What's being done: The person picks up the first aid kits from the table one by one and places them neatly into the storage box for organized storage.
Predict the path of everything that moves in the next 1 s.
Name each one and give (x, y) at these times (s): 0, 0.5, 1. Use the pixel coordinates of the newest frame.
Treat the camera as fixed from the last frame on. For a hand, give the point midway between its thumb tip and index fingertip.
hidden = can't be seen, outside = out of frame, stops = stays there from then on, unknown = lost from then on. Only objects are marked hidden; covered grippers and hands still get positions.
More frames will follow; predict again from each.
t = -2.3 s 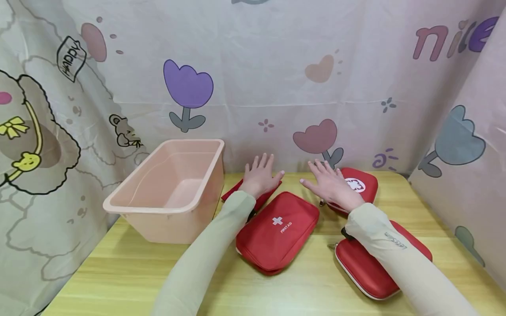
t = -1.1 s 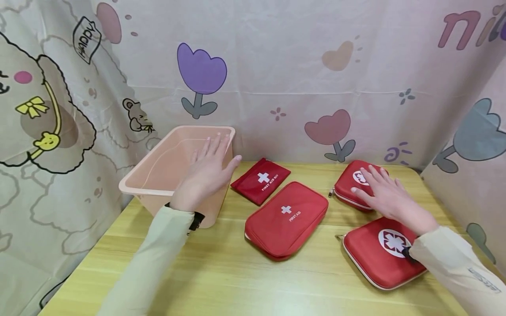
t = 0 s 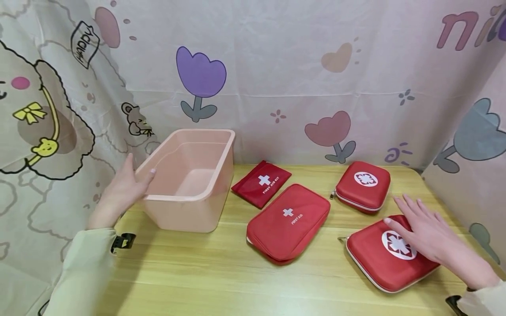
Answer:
left hand: (133, 161) (131, 171) unknown
right hand: (388, 210) (393, 225) unknown

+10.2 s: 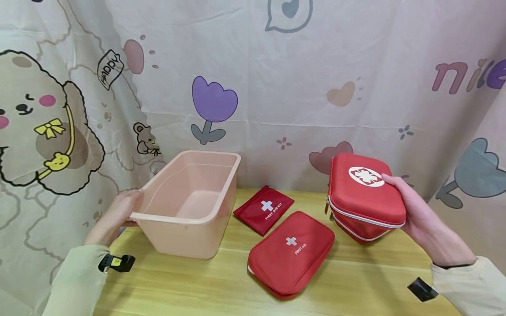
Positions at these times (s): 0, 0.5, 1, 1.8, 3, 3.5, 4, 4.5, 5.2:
red hard-shell first aid case with round white emblem: hidden (361, 188) (348, 185) (328, 181) (305, 181) (294, 178) (281, 175) (271, 172) (262, 169)

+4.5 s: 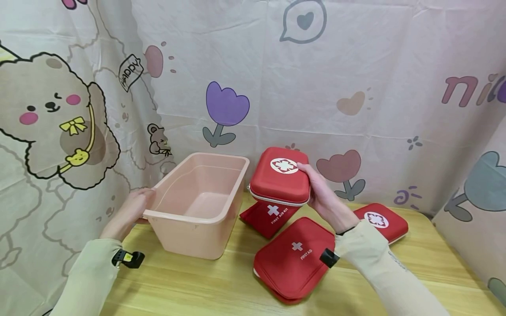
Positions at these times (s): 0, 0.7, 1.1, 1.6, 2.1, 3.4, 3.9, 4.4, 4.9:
red hard-shell first aid case with round white emblem: (281, 176) (272, 173) (264, 172) (253, 171) (243, 171) (215, 174) (207, 177) (201, 181) (196, 186)
right hand: (293, 166) (283, 164) (275, 163) (263, 161) (253, 160) (224, 161) (218, 162) (207, 166) (198, 171)

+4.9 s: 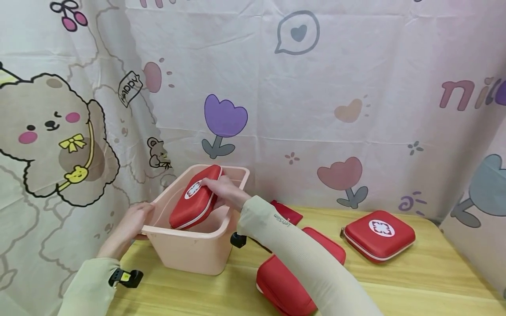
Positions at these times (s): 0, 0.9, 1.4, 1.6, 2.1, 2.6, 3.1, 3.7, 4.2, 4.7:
red hard-shell first aid case with round white emblem: (195, 197) (197, 211) (209, 221) stops
right hand: (197, 183) (188, 207) (195, 209) (191, 203) (201, 195) (225, 194) (259, 200) (289, 206) (325, 215) (358, 226)

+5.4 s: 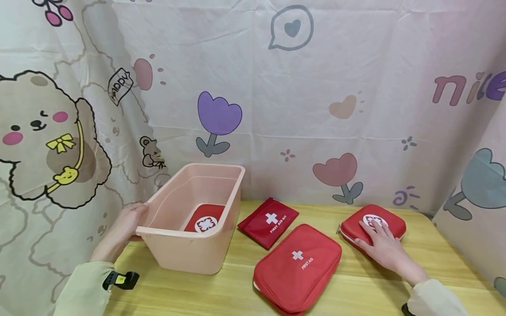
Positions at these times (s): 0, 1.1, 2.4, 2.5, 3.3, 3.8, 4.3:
right hand: (355, 234) (364, 239) (370, 229) (370, 230) (369, 230) (376, 226) (378, 221)

